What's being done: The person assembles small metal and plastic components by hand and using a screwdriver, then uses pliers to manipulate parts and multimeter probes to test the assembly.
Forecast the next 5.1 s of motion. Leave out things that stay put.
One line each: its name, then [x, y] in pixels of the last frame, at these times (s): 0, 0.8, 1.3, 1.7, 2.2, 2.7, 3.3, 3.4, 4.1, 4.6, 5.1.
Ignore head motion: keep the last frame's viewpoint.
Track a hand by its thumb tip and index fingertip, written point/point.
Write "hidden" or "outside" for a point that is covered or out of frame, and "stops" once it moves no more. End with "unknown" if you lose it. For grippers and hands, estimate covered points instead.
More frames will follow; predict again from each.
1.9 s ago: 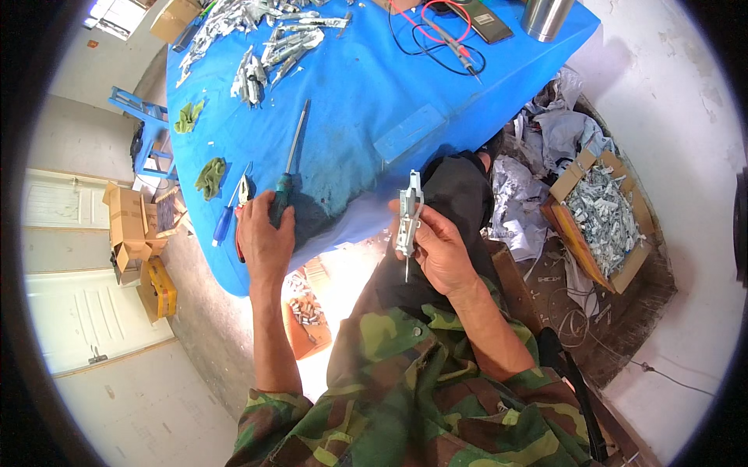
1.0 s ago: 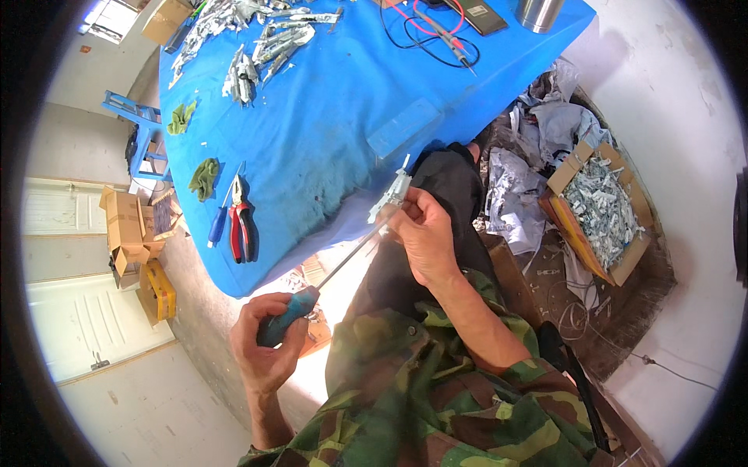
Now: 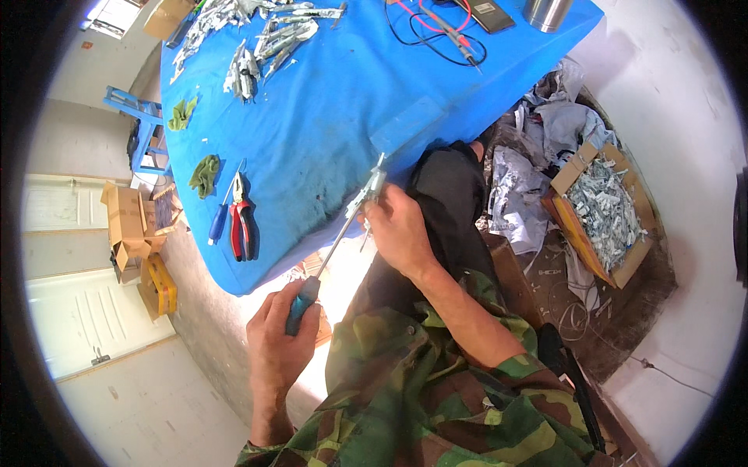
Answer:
teal-handled screwdriver: [318, 276] [319, 265] [320, 269] [320, 266] [312, 266] [304, 253] [361, 205] [362, 207] [370, 203] [386, 211] [387, 212]
small metal motor: [374, 187] [377, 187] [377, 188] [378, 186] [380, 186] [384, 191] [385, 215] [387, 218] [390, 216] [396, 220] [401, 219]
long grey plastic frame: [367, 190] [366, 194] [364, 189] [364, 188] [365, 185] [370, 195] [373, 212] [374, 214] [377, 214] [387, 218] [387, 218]
left hand: [310, 308]/[300, 283] [306, 304]/[304, 273] [310, 298]/[306, 278] [312, 299]/[304, 271] [305, 289]/[302, 274] [307, 289]/[292, 265] [365, 242]/[347, 217] [366, 244]/[347, 220] [369, 246]/[349, 216] [379, 252]/[361, 220] [377, 255]/[356, 217]
right hand: [367, 203]/[366, 198] [366, 206]/[371, 200] [367, 203]/[369, 198] [368, 201]/[366, 199] [367, 203]/[367, 201] [374, 207]/[370, 203] [386, 236]/[371, 221] [390, 240]/[371, 227] [393, 238]/[374, 227] [397, 241]/[383, 232] [401, 231]/[394, 222]

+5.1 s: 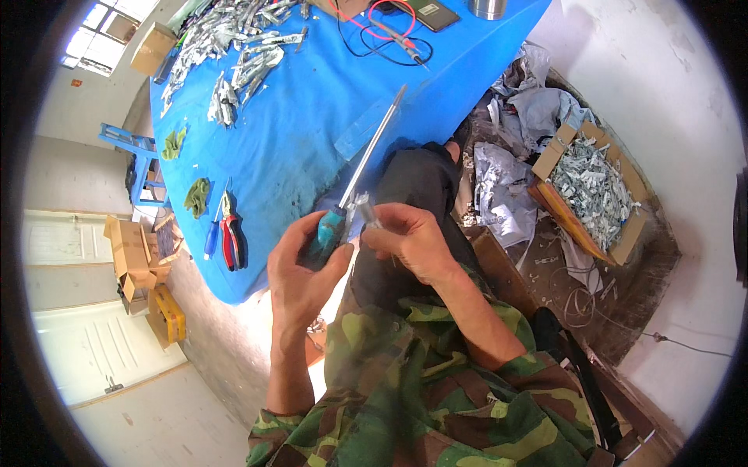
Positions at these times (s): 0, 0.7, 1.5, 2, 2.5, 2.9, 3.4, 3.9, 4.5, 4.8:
teal-handled screwdriver: [344, 204] [472, 107] [316, 179] [280, 173] [278, 174] [279, 184] stops
small metal motor: [368, 215] [396, 237] [459, 198] [452, 239] [447, 248] [438, 238] [430, 262] [434, 272] [422, 274] [427, 280]
long grey plastic frame: [353, 214] [501, 126] hidden hidden hidden hidden hidden hidden hidden hidden
white plastic piece with metal shaft: hidden hidden [446, 233] [436, 246] [424, 259] [413, 271] [400, 280] [407, 290] stops
left hand: [345, 247]/[323, 215] [479, 148]/[468, 125] [321, 206]/[310, 198] [278, 196]/[263, 187] [272, 208]/[252, 197] [410, 290]/[393, 262] [399, 289]/[395, 269] [403, 300]/[407, 286] [403, 294]/[400, 271] [395, 296]/[390, 277]
right hand: [368, 225]/[363, 218] [391, 209]/[379, 220] [459, 214]/[440, 196] [445, 264]/[439, 231] [440, 269]/[430, 237] [431, 259]/[418, 236] [438, 266]/[416, 252] [444, 265]/[426, 277] [428, 259]/[425, 276] [429, 282]/[422, 254]

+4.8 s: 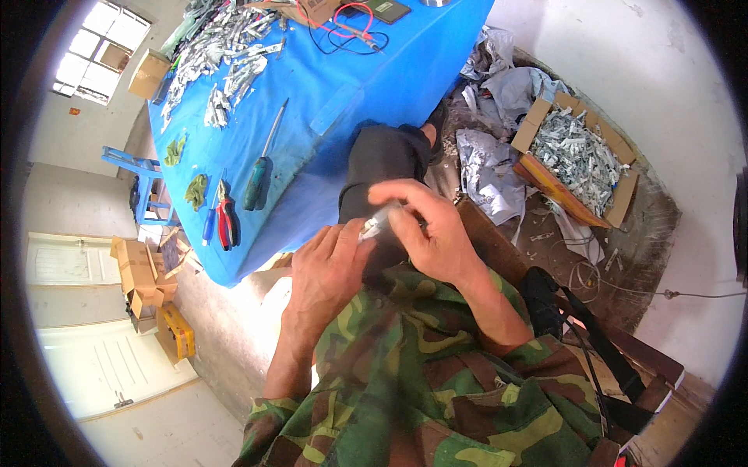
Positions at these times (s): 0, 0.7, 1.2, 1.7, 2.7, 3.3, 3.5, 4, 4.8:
small metal motor: [388, 215] [366, 225] [358, 228] [360, 221] [347, 201] [350, 197] [352, 194] [347, 200] [357, 189]
white plastic piece with metal shaft: [370, 229] [351, 231] [344, 234] [347, 227] [335, 206] [337, 204] [338, 201] [334, 204] [329, 200]
left hand: [367, 244]/[358, 223] [349, 243]/[336, 247] [344, 243]/[332, 248] [348, 235]/[336, 245] [338, 216]/[332, 227] [349, 217]/[348, 219] [350, 215]/[357, 211] [348, 211]/[355, 200] [338, 204]/[345, 185]
right hand: [391, 217]/[380, 190] [373, 234]/[366, 212] [360, 239]/[365, 224] [362, 231]/[367, 218] [348, 208]/[354, 198] [348, 205]/[355, 194] [351, 203]/[355, 191] [350, 212]/[349, 189] [362, 197]/[358, 180]

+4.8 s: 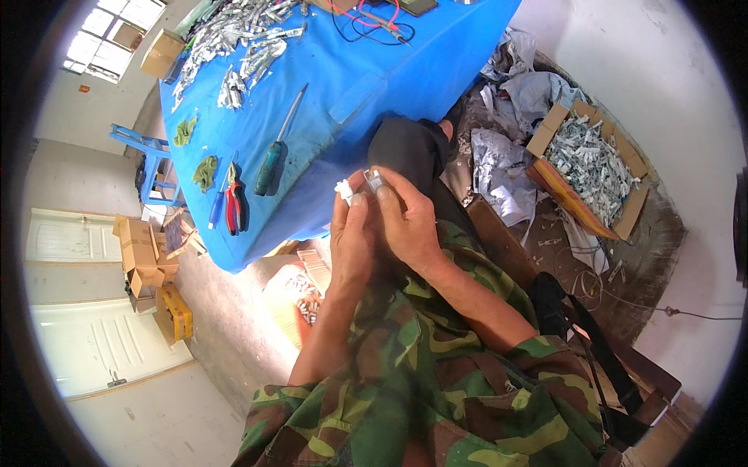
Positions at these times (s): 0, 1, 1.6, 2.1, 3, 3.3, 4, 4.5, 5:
small metal motor: [375, 181] [386, 186] [389, 186] [397, 185] [421, 181] [430, 176] [455, 163] [391, 190] [330, 220]
white plastic piece with metal shaft: [345, 190] [342, 202] [341, 204] [323, 204] [454, 90] hidden hidden hidden hidden
left hand: [354, 195]/[362, 176] [357, 204]/[357, 185] [357, 207]/[358, 194] [333, 206]/[336, 201] [416, 109]/[399, 94] [397, 153]/[390, 140] [379, 199]/[379, 188] [375, 218]/[365, 190] [331, 245]/[310, 228]
right hand: [380, 190]/[377, 171] [394, 196]/[386, 179] [393, 200]/[391, 179] [400, 196]/[396, 174] [425, 181]/[416, 175] [435, 177]/[427, 168] [460, 171]/[463, 156] [407, 178]/[398, 173] [340, 200]/[339, 207]

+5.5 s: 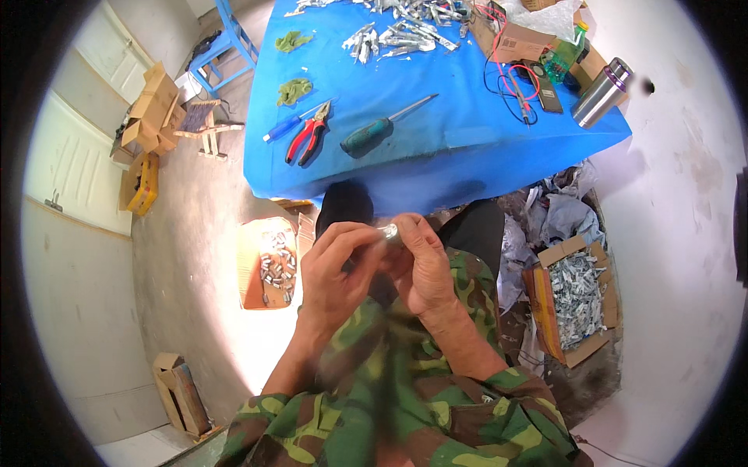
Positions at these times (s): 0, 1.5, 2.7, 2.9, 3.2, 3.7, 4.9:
small metal motor: [389, 233] [359, 244] [361, 254] stops
left hand: [376, 244]/[375, 234] [340, 254]/[338, 249] [341, 256]/[338, 250] [340, 259]/[338, 249] [338, 259]/[337, 253] [340, 260]/[338, 255] [335, 245]/[336, 244]
right hand: [405, 219]/[395, 222] [378, 242]/[365, 233] [361, 262]/[359, 247] [358, 262]/[359, 247] [359, 265]/[360, 248] [358, 269]/[362, 250] [362, 268]/[367, 250]

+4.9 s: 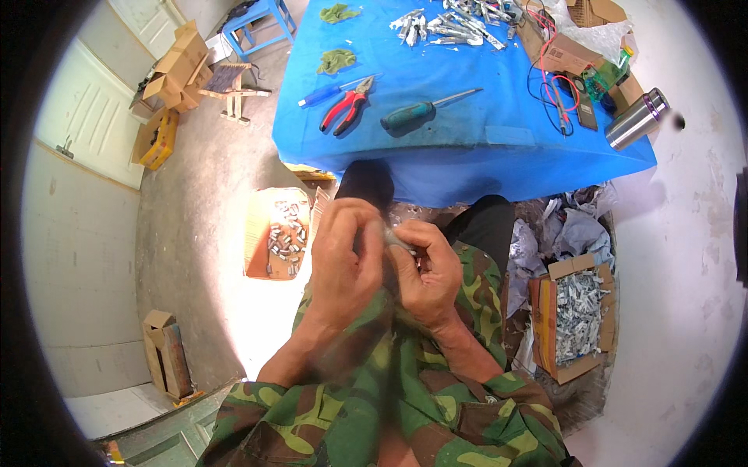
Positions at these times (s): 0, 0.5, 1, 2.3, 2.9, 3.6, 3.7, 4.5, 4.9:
small metal motor: [396, 239] [416, 230] [413, 231] [406, 240] [393, 250] [414, 236] [417, 237] [415, 243] [406, 254]
left hand: [371, 220]/[372, 220] [328, 220]/[330, 219] [296, 228]/[298, 221] [393, 252]/[399, 235] [375, 249]/[382, 240] [315, 229]/[318, 228] [312, 227]/[312, 227] [348, 258]/[344, 248] [387, 264]/[395, 251]
right hand: [392, 249]/[401, 231] [429, 237]/[419, 221] [432, 227]/[406, 224] [424, 231]/[396, 240] [407, 238]/[388, 252] [435, 231]/[407, 241] [437, 229]/[410, 239] [432, 232]/[408, 234] [421, 240]/[400, 242]

